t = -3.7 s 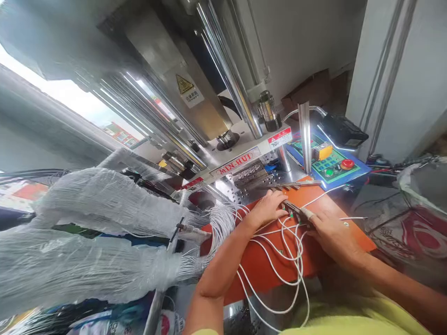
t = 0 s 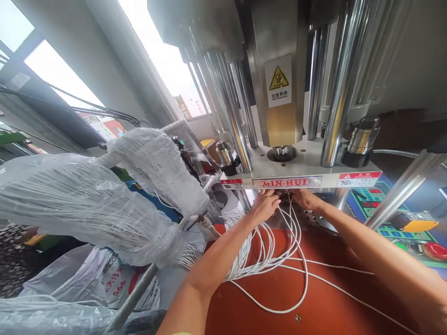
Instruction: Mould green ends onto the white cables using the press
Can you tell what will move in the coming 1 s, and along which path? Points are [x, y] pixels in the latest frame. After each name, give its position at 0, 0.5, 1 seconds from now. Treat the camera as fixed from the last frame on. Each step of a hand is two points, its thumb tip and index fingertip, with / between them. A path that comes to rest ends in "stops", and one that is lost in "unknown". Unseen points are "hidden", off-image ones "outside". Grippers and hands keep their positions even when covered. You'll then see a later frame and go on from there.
metal cable jig bar: [286, 194] [291, 194] [299, 193]
left hand: [279, 200]/[281, 196] [286, 204]/[290, 195] [289, 204]/[295, 193]
right hand: [295, 196]/[286, 195] [301, 198]/[291, 196] [308, 195]/[301, 192]

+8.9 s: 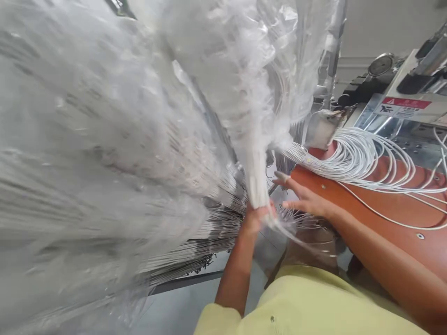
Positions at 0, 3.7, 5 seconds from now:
plastic-wrapped white cable bundle: [253, 140] [342, 130] [410, 110]
left hand: [269, 203]/[272, 200] [342, 195]/[334, 205] [422, 208]/[440, 195]
right hand: [281, 204]/[275, 173] outside outside

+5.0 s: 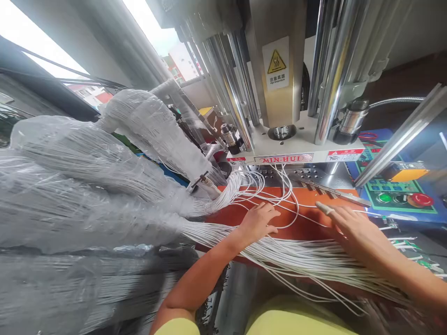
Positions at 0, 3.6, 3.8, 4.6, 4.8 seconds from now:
small bunch of white cables: hidden [302, 247] [313, 251] [285, 263] [287, 274]
left hand: [277, 229]/[280, 214] [319, 238]/[319, 247] [330, 253]/[328, 256] [273, 271]/[286, 260] [270, 284]/[286, 277]
right hand: [325, 225]/[315, 204] [377, 256]/[362, 238] [385, 276]/[357, 245] [323, 262]/[328, 272] [315, 269]/[311, 271]

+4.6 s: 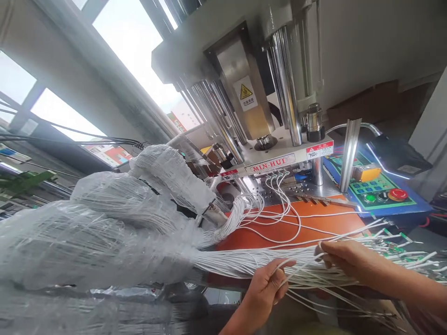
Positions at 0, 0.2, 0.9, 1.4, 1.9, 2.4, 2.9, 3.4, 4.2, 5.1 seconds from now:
metal cable jig bar: [323, 200] [323, 200] [323, 200] [323, 200] [323, 200] [323, 200] [316, 198] [308, 203] [307, 206] [310, 208]
small bunch of white cables: [293, 265] [296, 273] [316, 281] [303, 278] [291, 254] [307, 252] [297, 251] [293, 255] [293, 258] [297, 245]
left hand: [282, 271]/[294, 262] [281, 282]/[296, 277] [330, 269]/[340, 293] [321, 243]/[320, 244] [289, 216]/[300, 210] [325, 217]/[337, 230] [303, 211]/[300, 211] [305, 216]/[302, 216] [311, 224]/[320, 227] [302, 204]/[306, 208]
right hand: [325, 257]/[333, 268] [318, 263]/[316, 268] [336, 247]/[317, 231] [331, 216]/[324, 219] unknown

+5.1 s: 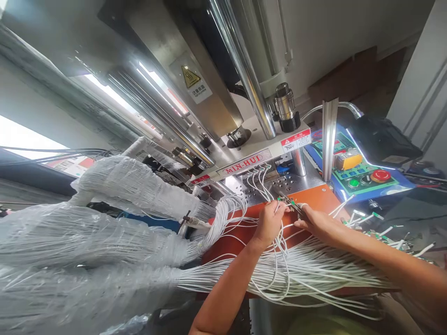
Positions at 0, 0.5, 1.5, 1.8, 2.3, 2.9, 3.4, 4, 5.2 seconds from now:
left hand: [285, 206]/[290, 209] [291, 204]/[291, 208] [296, 214]/[294, 218] [295, 212]/[292, 218] [274, 196]/[281, 194] [277, 202]/[279, 204] [283, 207]/[282, 210] [287, 211]/[290, 211] [275, 200]/[279, 203]

